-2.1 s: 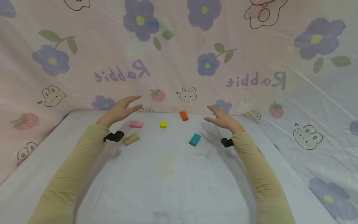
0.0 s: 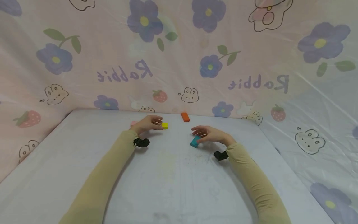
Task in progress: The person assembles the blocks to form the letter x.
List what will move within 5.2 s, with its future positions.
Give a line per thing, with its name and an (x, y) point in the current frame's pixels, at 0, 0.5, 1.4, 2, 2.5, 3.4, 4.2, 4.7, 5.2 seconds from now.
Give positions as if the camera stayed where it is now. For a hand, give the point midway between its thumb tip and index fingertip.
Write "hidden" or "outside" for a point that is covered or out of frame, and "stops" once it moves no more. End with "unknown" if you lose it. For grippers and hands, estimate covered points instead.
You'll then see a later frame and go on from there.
yellow cube block: (165, 126) (165, 126) (165, 125) (165, 125) (164, 126) (167, 129) (174, 134) (174, 137) (175, 138)
teal rectangular block: (195, 141) (195, 141) (194, 141) (193, 141) (193, 140) (195, 136) (193, 135) (189, 138) (186, 141)
left hand: (164, 124) (164, 125) (165, 126) (165, 127) (164, 127) (168, 130) (175, 135) (175, 137) (176, 139)
right hand: (196, 136) (196, 138) (196, 141) (194, 142) (194, 142) (196, 138) (193, 137) (189, 140) (186, 143)

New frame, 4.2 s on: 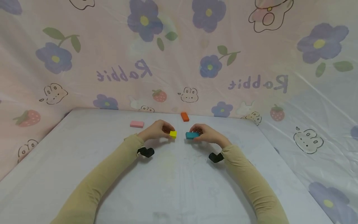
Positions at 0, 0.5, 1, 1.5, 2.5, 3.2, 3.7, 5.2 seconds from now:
teal rectangular block: (192, 135) (188, 138) (186, 141) (184, 143) stops
right hand: (193, 137) (189, 139) (186, 142) stops

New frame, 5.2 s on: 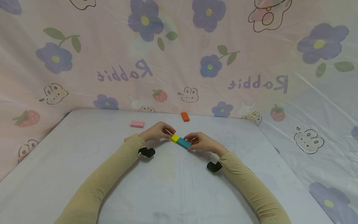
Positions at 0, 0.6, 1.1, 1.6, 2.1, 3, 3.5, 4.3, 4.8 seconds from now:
left hand: (174, 135) (168, 130) (161, 127) (146, 124) (138, 127) (133, 135) (134, 139) stops

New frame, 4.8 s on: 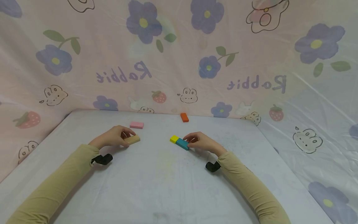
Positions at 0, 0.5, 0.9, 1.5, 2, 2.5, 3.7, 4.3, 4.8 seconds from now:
natural wood rectangular block: (133, 140) (136, 139) (143, 137) (154, 144) (159, 145) (164, 146) (167, 145) stops
left hand: (132, 141) (136, 140) (143, 138) (153, 145) (159, 147) (164, 147) (168, 148) stops

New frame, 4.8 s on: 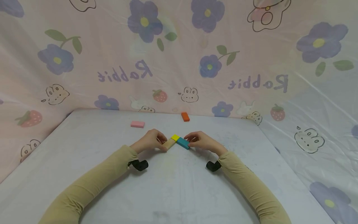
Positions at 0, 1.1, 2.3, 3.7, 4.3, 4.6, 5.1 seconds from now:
left hand: (168, 146) (169, 139) stops
right hand: (187, 143) (187, 143) (187, 141) (197, 113) (194, 115) (193, 116) (190, 117)

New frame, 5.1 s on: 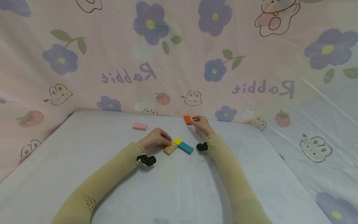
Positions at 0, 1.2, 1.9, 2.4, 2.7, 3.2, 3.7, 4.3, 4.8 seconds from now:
orange rectangular block: (188, 120) (188, 120) (187, 120) (189, 123) (188, 124) (188, 125) (188, 124) (191, 123) (190, 127)

